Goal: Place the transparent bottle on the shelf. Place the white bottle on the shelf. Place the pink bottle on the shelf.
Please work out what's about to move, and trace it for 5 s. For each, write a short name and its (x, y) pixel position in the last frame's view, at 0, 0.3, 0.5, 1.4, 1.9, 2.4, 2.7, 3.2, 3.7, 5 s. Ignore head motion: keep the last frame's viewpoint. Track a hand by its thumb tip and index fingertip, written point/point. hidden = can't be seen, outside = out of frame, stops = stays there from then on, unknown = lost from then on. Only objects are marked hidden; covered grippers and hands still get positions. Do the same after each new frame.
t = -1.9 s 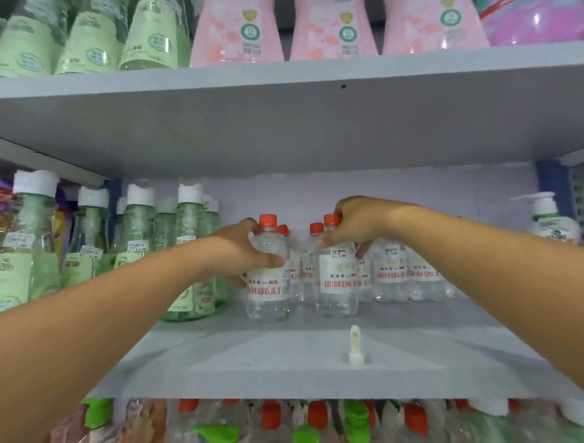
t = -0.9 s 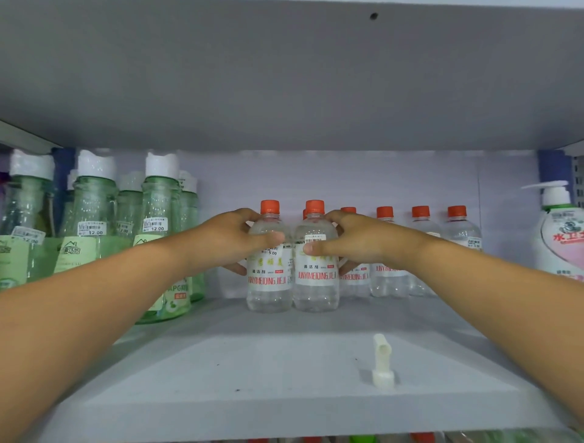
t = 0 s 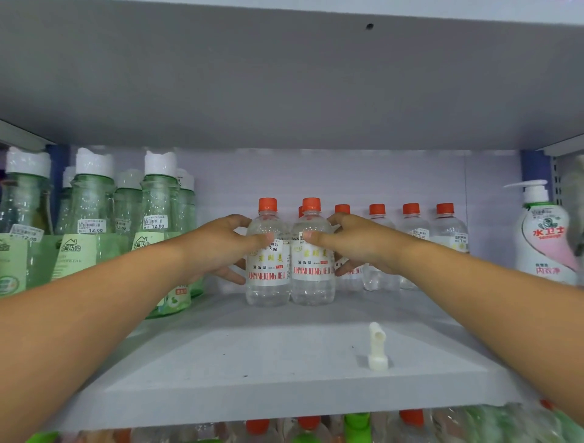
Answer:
white pump bottle: hidden hidden outside (579, 252) (580, 255) hidden hidden outside outside outside
white pump bottle: (546, 242) (546, 242) (546, 242) (546, 242) (544, 242) hidden outside outside outside hidden
left hand: (275, 237)/(260, 228) (277, 231)/(262, 222) (277, 226)/(251, 212) (570, 237)/(534, 224) (561, 231)/(518, 211) unknown
right hand: (302, 233)/(318, 228) (301, 229)/(316, 227) (324, 219)/(341, 211) (564, 277)/(548, 258) (547, 248)/(545, 246) unknown

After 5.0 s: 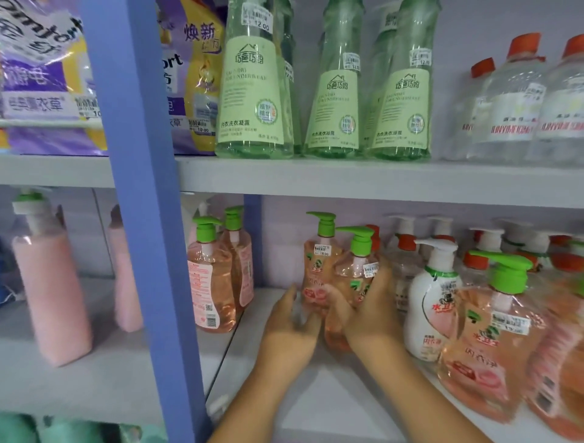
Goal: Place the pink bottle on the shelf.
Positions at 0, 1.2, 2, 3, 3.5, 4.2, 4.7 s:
pink bottle with green pump: (320, 269) (303, 257) (287, 249) (285, 245) (289, 241) (297, 234) (297, 234)
pink bottle with green pump: (355, 292) (380, 293) (335, 267) (326, 244) (330, 239) (352, 237) (352, 237)
pink bottle with green pump: (212, 283) (212, 283) (212, 283) (212, 283) (212, 283) (209, 269) (271, 272)
pink bottle with green pump: (238, 263) (238, 263) (238, 263) (238, 263) (238, 263) (237, 256) (319, 279)
left hand: (317, 309)/(312, 287) (305, 258)/(300, 256) (290, 263)/(274, 253) (290, 278)/(262, 254) (287, 264)/(267, 254) (229, 281)/(183, 288) (290, 300)/(269, 282)
right hand: (323, 289)/(368, 256) (350, 296)/(384, 266) (309, 279)/(349, 247) (313, 262)/(344, 236) (312, 258)/(339, 237) (218, 262)/(230, 233) (308, 275)/(322, 237)

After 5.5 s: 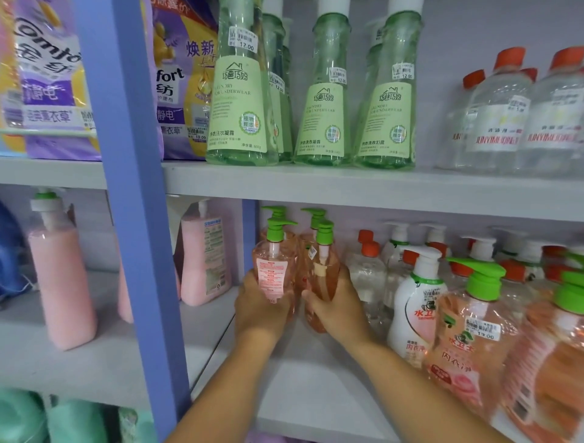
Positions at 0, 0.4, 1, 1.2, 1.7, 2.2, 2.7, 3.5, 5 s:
pink bottle with green pump: (275, 271) (276, 265) (273, 263) (274, 263) (273, 263) (273, 262) (282, 265) (277, 259) (327, 290)
pink bottle with green pump: (322, 279) (314, 280) (316, 269) (316, 267) (311, 275) (305, 284) (321, 272) (319, 265) (313, 260)
pink bottle with green pump: (470, 349) (470, 349) (470, 349) (470, 349) (470, 349) (470, 349) (470, 349) (470, 349) (480, 374)
left hand: (294, 290)/(268, 274) (292, 285)/(275, 266) (281, 287)/(277, 265) (279, 283)/(274, 268) (284, 287)/(263, 284) (282, 278)/(260, 257) (301, 282)/(291, 263) (287, 271)/(273, 263) (490, 378)/(411, 323)
right hand: (304, 292)/(321, 262) (297, 295)/(325, 258) (295, 293)/(342, 257) (295, 288)/(339, 261) (286, 290)/(319, 271) (296, 298)/(303, 262) (303, 295)/(340, 260) (300, 285)/(333, 257) (527, 382)/(544, 358)

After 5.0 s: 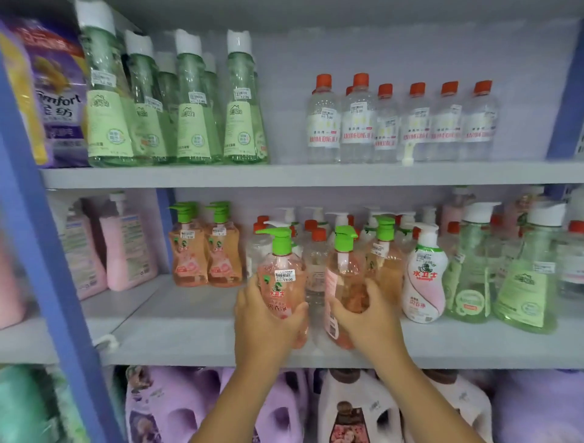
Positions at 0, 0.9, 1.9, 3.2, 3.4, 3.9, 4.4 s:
pink bottle with green pump: (282, 294) (164, 260) (161, 256) (106, 232) stops
pink bottle with green pump: (345, 294) (219, 269) (219, 269) (221, 261) (220, 260) (209, 247) (212, 254)
pink bottle with green pump: (385, 269) (385, 269) (240, 282) (259, 287) (253, 287) (205, 282) (178, 270)
left hand: (306, 302)/(262, 274) (197, 274)/(172, 261) (183, 277)/(175, 262) (236, 276)/(211, 250) (231, 278)/(200, 256) (199, 284)/(187, 263) (188, 286)/(151, 271)
right hand: (328, 301)/(342, 284) (262, 278)/(271, 266) (202, 308)/(249, 262) (229, 301)/(247, 262) (221, 300)/(240, 262) (199, 308)/(201, 266) (204, 274)/(234, 244)

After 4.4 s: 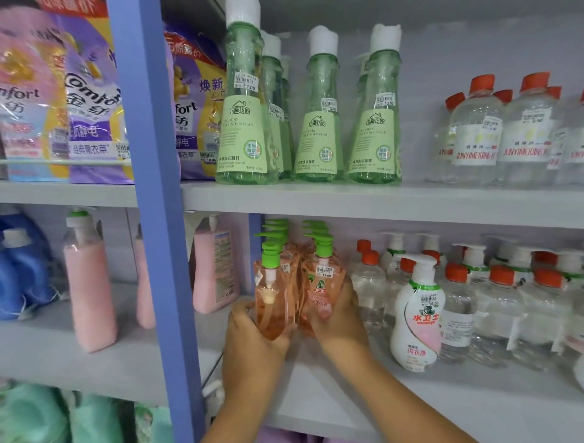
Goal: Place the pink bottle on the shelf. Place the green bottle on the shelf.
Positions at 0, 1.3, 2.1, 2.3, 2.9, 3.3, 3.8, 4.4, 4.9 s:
pink bottle with green pump: (322, 285) (317, 287) (315, 295) stops
green bottle with white pump: outside outside outside outside outside outside outside outside (352, 86)
green bottle with white pump: outside outside outside outside outside outside outside outside (491, 83)
left hand: (300, 324)/(259, 302) (290, 314)/(265, 288) (412, 342)/(383, 315) (482, 363)/(435, 327) outside outside outside unknown
right hand: (308, 307)/(340, 273) (304, 310)/(322, 286) (425, 347)/(437, 325) outside outside outside outside unknown

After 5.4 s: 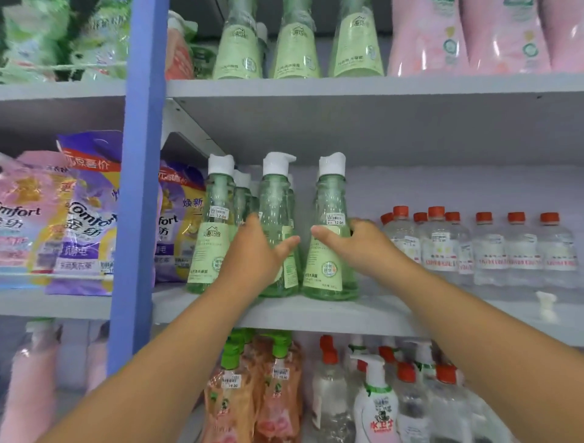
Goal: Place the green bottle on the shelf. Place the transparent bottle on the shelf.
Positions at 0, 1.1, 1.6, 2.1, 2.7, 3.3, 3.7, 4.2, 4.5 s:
green bottle with white pump: (276, 233) (273, 233) (274, 233) (273, 233) (273, 233) (274, 233) (303, 251) hidden hidden
green bottle with white pump: (330, 235) (329, 235) (330, 235) (332, 235) (333, 234) (331, 233) (312, 229) (312, 229) hidden
left hand: (300, 235)/(255, 214) (297, 251)/(258, 229) (297, 253)/(259, 233) (239, 252)/(213, 245) (236, 248)/(215, 242) (282, 251)/(263, 235) (427, 364)/(383, 329) outside outside
right hand: (309, 224)/(324, 229) (317, 205)/(319, 215) (314, 207)/(318, 216) (322, 211)/(323, 217) (320, 212)/(326, 217) (319, 226)/(324, 226) (487, 360)/(470, 298) outside outside

